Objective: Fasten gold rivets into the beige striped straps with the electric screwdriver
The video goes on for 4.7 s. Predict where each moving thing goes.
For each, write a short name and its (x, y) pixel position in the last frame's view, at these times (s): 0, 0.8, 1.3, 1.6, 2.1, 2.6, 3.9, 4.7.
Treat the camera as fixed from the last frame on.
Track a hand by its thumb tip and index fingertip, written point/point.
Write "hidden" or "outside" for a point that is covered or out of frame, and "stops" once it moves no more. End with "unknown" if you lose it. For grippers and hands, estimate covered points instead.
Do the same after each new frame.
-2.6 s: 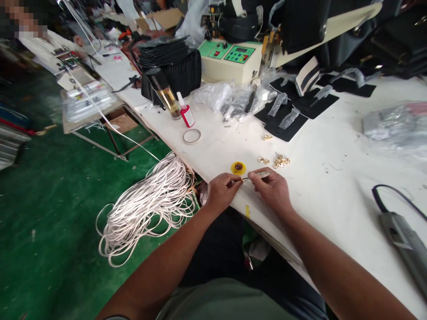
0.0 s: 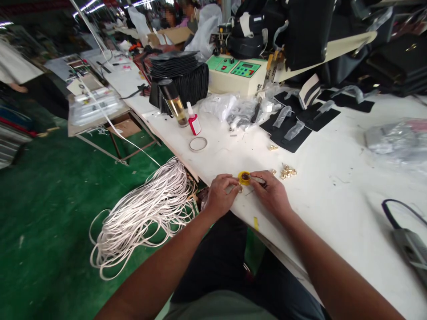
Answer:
small silver screwdriver: (258, 180) (264, 180) (261, 182) (260, 183) (269, 180) (299, 166) (277, 182) (267, 192)
left hand: (239, 187)/(239, 186) (239, 185)/(238, 183) (240, 185)/(239, 184) (240, 186)/(239, 185) (238, 184)/(238, 183) (236, 174)/(237, 168) (247, 190)/(245, 192) (249, 197)/(246, 197)
right hand: (251, 180)/(249, 177) (257, 179)/(258, 178) (253, 181)/(255, 180) (252, 183)/(253, 182) (265, 176)/(264, 179) (302, 163)/(299, 166) (272, 178)/(271, 182) (262, 189)/(262, 191)

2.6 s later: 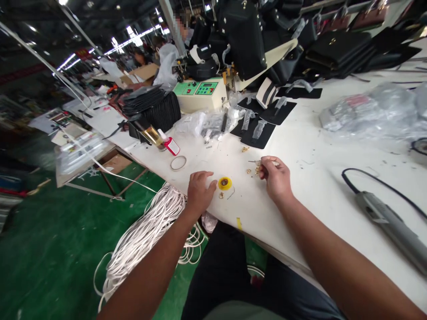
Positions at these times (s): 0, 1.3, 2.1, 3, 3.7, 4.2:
small silver screwdriver: (263, 162) (245, 181) (240, 192) (239, 193) (239, 188) (278, 156)
left hand: (215, 182)/(215, 176) (225, 194)/(224, 197) (228, 201)/(225, 201) (228, 203)/(227, 200) (227, 201)/(225, 201) (238, 199)/(233, 198)
right hand: (263, 158)/(264, 161) (239, 178)/(241, 181) (235, 191)/(236, 192) (233, 195)/(234, 193) (233, 188)/(235, 187) (277, 153)/(279, 156)

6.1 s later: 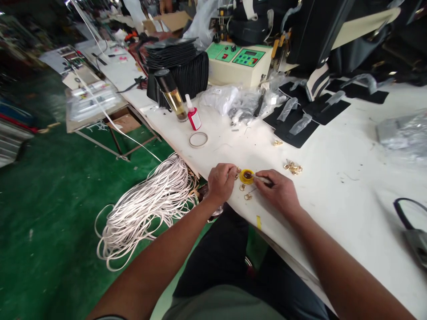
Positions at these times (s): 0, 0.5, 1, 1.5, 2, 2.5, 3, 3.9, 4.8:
small silver screwdriver: (262, 180) (263, 179) (263, 177) (266, 175) (261, 170) (260, 171) (259, 172) (336, 157) (306, 159)
left hand: (235, 168)/(237, 170) (236, 169)/(237, 171) (236, 169)/(237, 171) (236, 168)/(237, 169) (238, 171)/(239, 171) (239, 171)/(240, 172) (239, 171)/(240, 173) (252, 161)/(253, 158) (263, 150)/(263, 148)
right hand: (256, 179)/(256, 176) (257, 178)/(257, 175) (257, 178)/(257, 175) (259, 174)/(260, 172) (256, 168)/(256, 167) (254, 169)/(255, 169) (252, 171)/(253, 169) (336, 150)/(330, 154) (309, 154)/(304, 158)

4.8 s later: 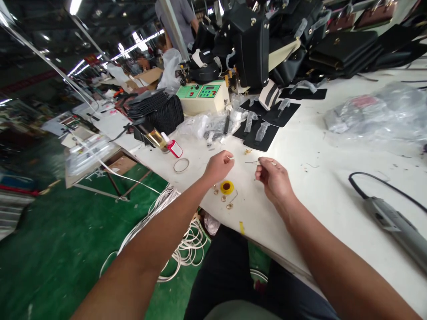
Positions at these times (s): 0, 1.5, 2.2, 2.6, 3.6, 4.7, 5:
small silver screwdriver: (260, 163) (231, 177) (230, 177) (228, 174) (226, 177) (232, 184) (234, 182)
gold metal clasp: (232, 158) (211, 176) (214, 178) (215, 178) (216, 180) (219, 193) (217, 193)
left hand: (233, 162)/(234, 160) (212, 179)/(212, 174) (215, 180)/(215, 178) (216, 180)/(215, 179) (216, 182)/(216, 180) (220, 195)/(220, 193) (219, 196)/(219, 196)
right hand: (260, 159)/(260, 162) (225, 176)/(229, 175) (224, 177)/(228, 177) (222, 175)/(225, 172) (219, 178)/(224, 177) (225, 182)/(230, 184) (230, 184)/(231, 183)

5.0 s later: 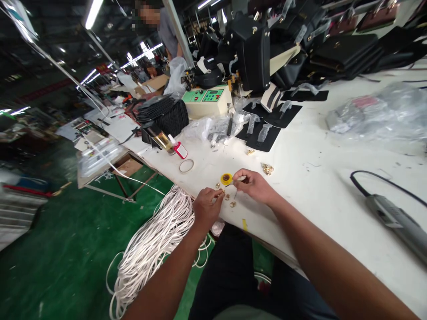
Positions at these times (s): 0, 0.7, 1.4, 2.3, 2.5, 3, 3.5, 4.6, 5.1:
small silver screwdriver: (237, 180) (278, 149) (280, 147) (235, 179) (234, 180) (235, 179) (232, 173) stops
gold metal clasp: hidden hidden (264, 167) (217, 175) (217, 175) (218, 174) (220, 174) (222, 175) (222, 177)
left hand: (223, 194)/(223, 194) (233, 178)/(235, 175) (262, 165)/(261, 165) (219, 177)/(219, 172) (219, 176)/(219, 172) (219, 177)/(219, 172) (220, 178)/(220, 173) (220, 176)/(222, 176) (222, 178)/(222, 176)
right hand: (233, 182)/(234, 181) (279, 145)/(279, 152) (281, 142)/(282, 149) (230, 179)/(232, 178) (230, 181)/(231, 180) (229, 180)/(232, 180) (227, 172)/(232, 172) stops

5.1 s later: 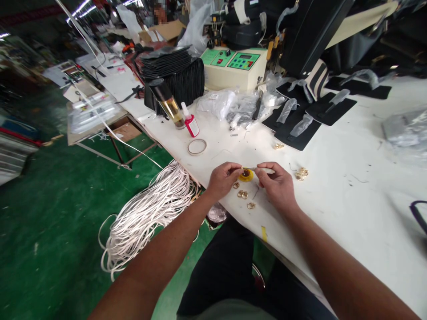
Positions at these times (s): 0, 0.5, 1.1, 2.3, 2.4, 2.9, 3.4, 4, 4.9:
small silver screwdriver: (262, 170) (261, 169) (275, 173) (347, 150) (345, 151) (294, 164) (270, 172) (270, 176) (270, 180)
gold metal clasp: (242, 169) (243, 171) (241, 181) (236, 179) (236, 179) hidden hidden hidden hidden
gold metal clasp: hidden hidden hidden (303, 172) (301, 172) (283, 194) (245, 180) (249, 182) (249, 182)
left hand: (242, 171)/(242, 169) (244, 172)/(244, 172) (242, 182)/(243, 181) (301, 178)/(300, 175) (298, 178)/(298, 174) (288, 194)/(284, 193) (248, 177)/(244, 182) (255, 187)/(249, 181) (251, 187)/(249, 181)
right hand: (255, 168)/(257, 168) (255, 167)/(257, 169) (275, 167)/(273, 175) (358, 145)/(347, 156) (355, 145)/(345, 157) (301, 156)/(296, 165) (269, 166)/(267, 172) (271, 170)/(269, 175) (264, 179)/(263, 179)

